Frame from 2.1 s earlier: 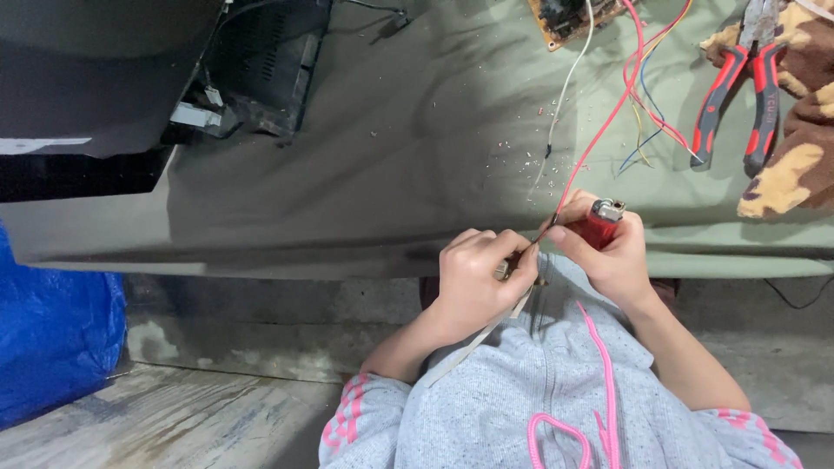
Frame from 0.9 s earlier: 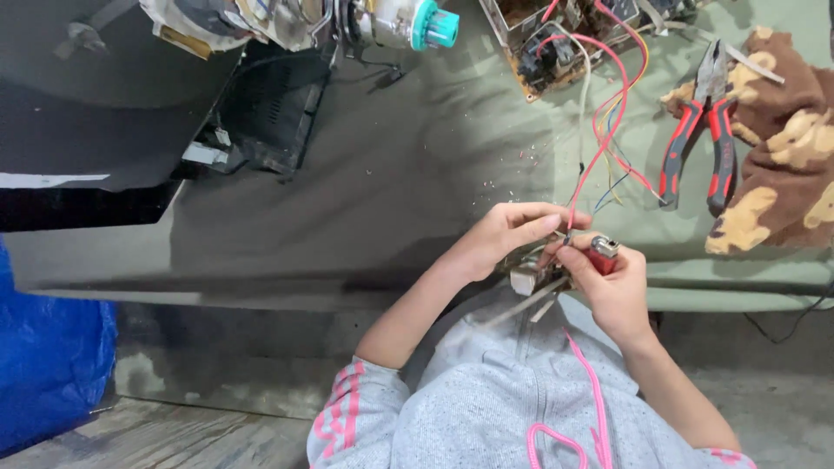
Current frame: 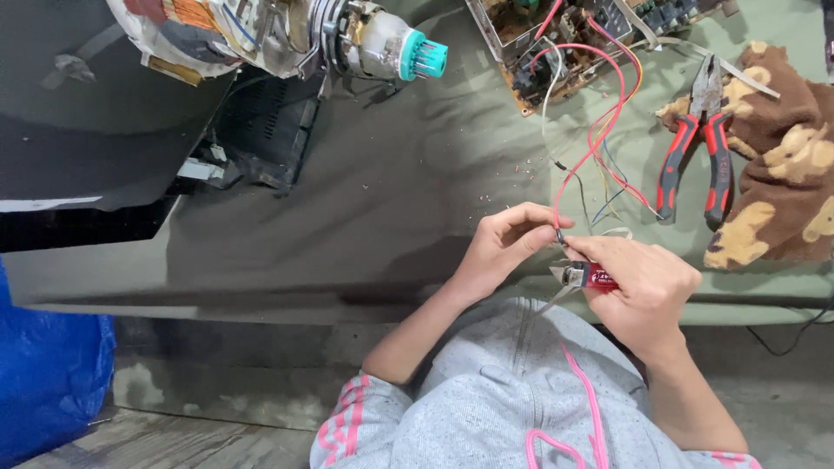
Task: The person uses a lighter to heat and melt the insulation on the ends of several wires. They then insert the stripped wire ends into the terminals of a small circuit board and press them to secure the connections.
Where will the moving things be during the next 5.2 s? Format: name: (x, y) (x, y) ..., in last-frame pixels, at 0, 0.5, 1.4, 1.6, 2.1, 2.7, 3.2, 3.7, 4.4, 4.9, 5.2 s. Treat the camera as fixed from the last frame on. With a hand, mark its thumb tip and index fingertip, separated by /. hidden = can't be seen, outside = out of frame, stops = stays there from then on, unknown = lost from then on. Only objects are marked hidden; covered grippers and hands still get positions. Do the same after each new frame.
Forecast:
red lighter: (590, 276) (586, 279) (583, 258) (571, 268) (595, 251) (608, 218) (609, 232) (617, 232) (590, 231) (584, 234) (596, 225)
small orange circuit board: (568, 274) (555, 281) (530, 282) (524, 283) (527, 272) (524, 299) (523, 286) (524, 287) (532, 295) (530, 292) (524, 297)
thick red wire: (606, 130) (601, 135) (599, 136) (590, 139) (584, 140) (597, 142) (597, 137) (605, 127) (603, 140) stops
left hand: (550, 235)/(563, 227) (554, 254)/(554, 244) (533, 248)/(537, 243) (526, 252)/(530, 246) (517, 248)/(518, 249) (528, 254)/(538, 256) (533, 255)/(534, 242) (541, 260)/(533, 266) (534, 259)/(537, 264) (531, 256)/(531, 265) (522, 248)/(530, 263)
right hand: (590, 270)/(572, 240) (571, 273)/(567, 248) (536, 255)/(551, 259) (533, 259)/(550, 263) (552, 240)/(542, 235) (548, 227)/(560, 212) (550, 229)/(574, 220) (557, 231)/(578, 224) (548, 236)/(573, 215) stops

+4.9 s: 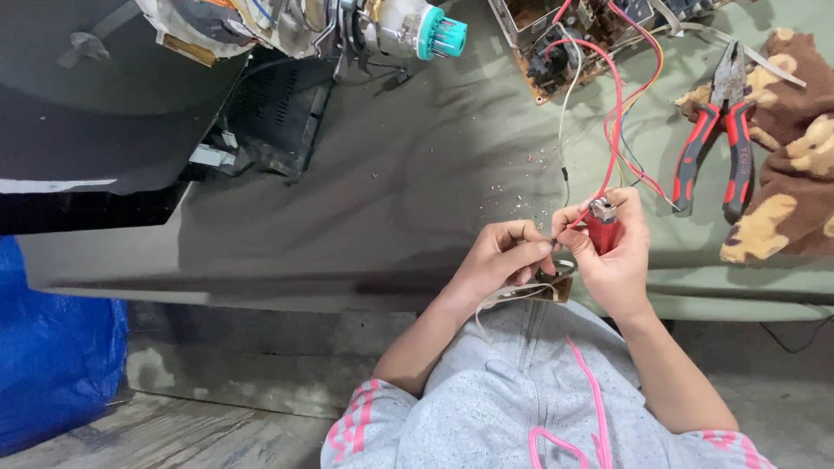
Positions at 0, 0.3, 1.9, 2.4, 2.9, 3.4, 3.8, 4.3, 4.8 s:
small orange circuit board: (545, 284) (539, 288) (543, 273) (547, 270) (558, 254) (549, 248) (554, 257) (543, 259) (535, 257)
thick red wire: (618, 128) (623, 129) (627, 128) (638, 124) (632, 108) (633, 112) (644, 115) (661, 113) (626, 95)
left hand: (547, 247)/(546, 256) (539, 238)/(546, 254) (533, 223)/(560, 210) (532, 221)/(547, 231) (514, 190)/(531, 194) (543, 184)/(561, 190) (536, 213)/(545, 224) (559, 234)/(587, 213) (513, 220)/(548, 184)

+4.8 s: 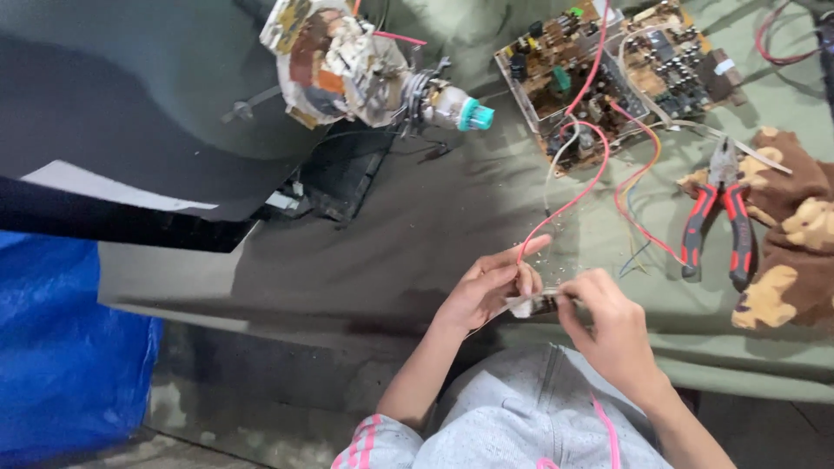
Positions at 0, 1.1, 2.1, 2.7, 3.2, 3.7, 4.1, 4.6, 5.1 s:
small orange circuit board: (537, 302) (536, 314) (522, 291) (535, 302) (515, 275) stops
thick red wire: (596, 180) (590, 183) (573, 218) stops
flat gray ribbon cable: hidden hidden (583, 252) (594, 264) (595, 279) (590, 283) (607, 288) (582, 304) (570, 305)
left hand: (517, 270)/(545, 244) (515, 266)/(525, 235) (508, 249)/(496, 224) (549, 318)/(537, 286) (525, 283)/(529, 284) (522, 291)/(529, 284) (525, 294)/(533, 284) stops
right hand: (565, 307)/(562, 294) (575, 300)/(581, 299) (606, 258)/(609, 244) (616, 269)/(636, 272) (638, 278)/(650, 274) (634, 295)/(693, 289) (549, 296)/(546, 287) (561, 296)/(553, 301) (550, 301)/(547, 302)

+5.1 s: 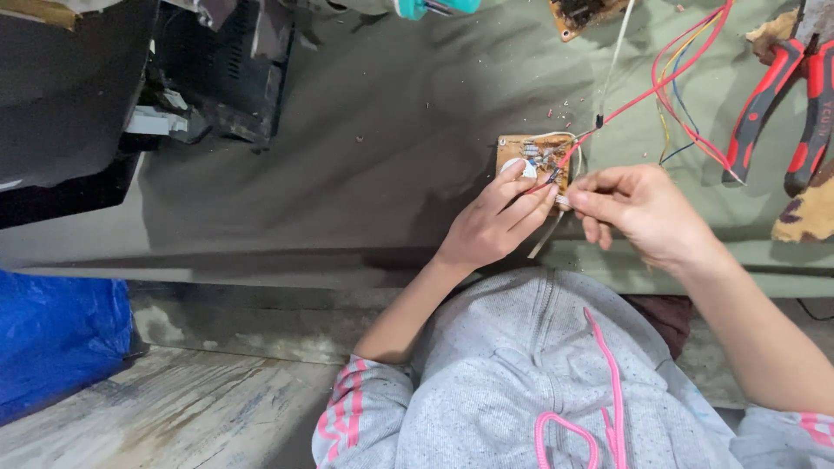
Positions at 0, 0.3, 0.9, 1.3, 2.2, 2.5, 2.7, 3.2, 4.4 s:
small orange circuit board: (536, 164) (534, 157) (539, 153) (536, 152) (535, 161) (560, 153) (571, 165) (554, 152) (557, 160)
flat gray ribbon cable: (612, 224) (601, 214) (577, 194) (642, 254) (580, 200) (566, 216) (550, 256) stops
left hand: (538, 202)/(555, 187) (542, 206)/(556, 183) (546, 201)/(557, 172) (538, 202)/(556, 172) (532, 211)/(531, 179) (519, 191)/(520, 181) (515, 188)/(529, 178) (511, 170)/(530, 158) (538, 215)/(537, 157)
right hand: (575, 202)/(570, 202) (573, 172)/(566, 178) (588, 201)/(578, 205) (569, 210)/(561, 215) (593, 198)/(588, 188) (580, 228)/(579, 214) (583, 231)/(580, 218) (581, 215)/(571, 197) (560, 204)/(563, 196)

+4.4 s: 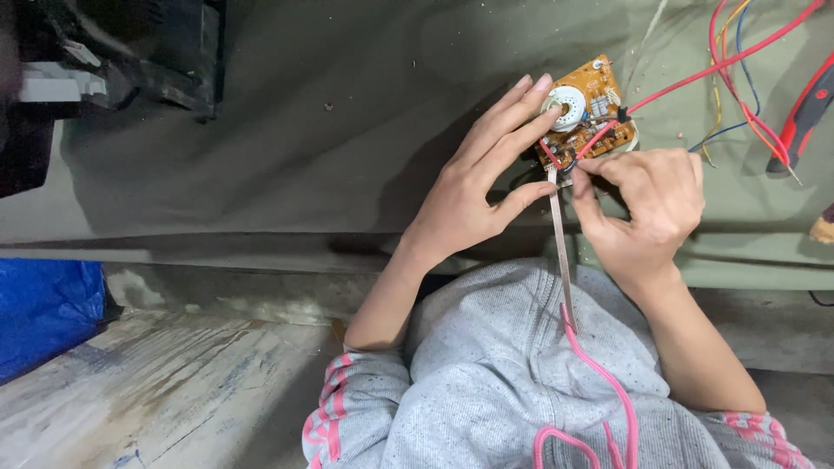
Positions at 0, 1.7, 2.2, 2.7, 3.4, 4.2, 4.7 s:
left hand: (554, 187)/(561, 114) (552, 177)/(568, 114) (551, 171)/(568, 112) (535, 145)/(563, 106) (537, 154)/(563, 113) (547, 170)/(565, 118) (548, 169)/(564, 120)

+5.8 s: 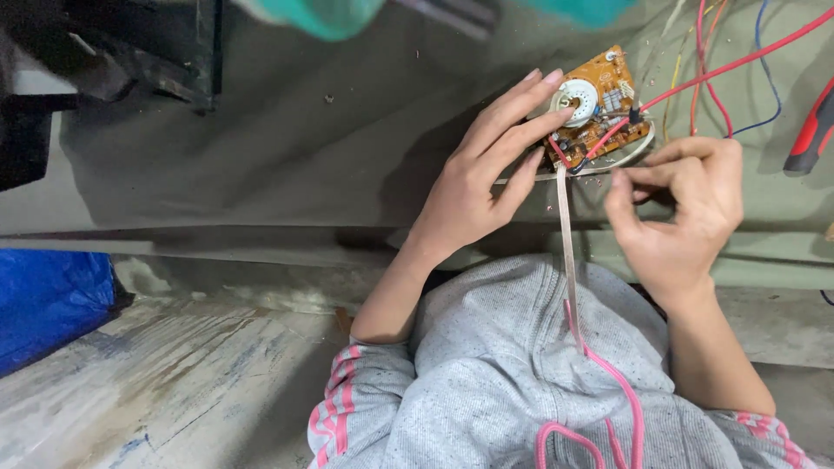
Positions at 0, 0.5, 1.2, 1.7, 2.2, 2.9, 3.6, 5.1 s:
left hand: (542, 156)/(567, 117) (578, 204)/(572, 109) (569, 201)/(578, 115) (570, 200)/(577, 111) (567, 195)/(578, 108) (569, 194)/(577, 107) (572, 193)/(578, 106) (566, 162)/(579, 104)
right hand: (620, 173)/(635, 174) (603, 158)/(616, 150) (589, 168)/(617, 165) (611, 162)/(625, 162) (612, 147)/(629, 144) (635, 144)/(649, 139) (632, 132)/(645, 142) (625, 171)/(630, 149)

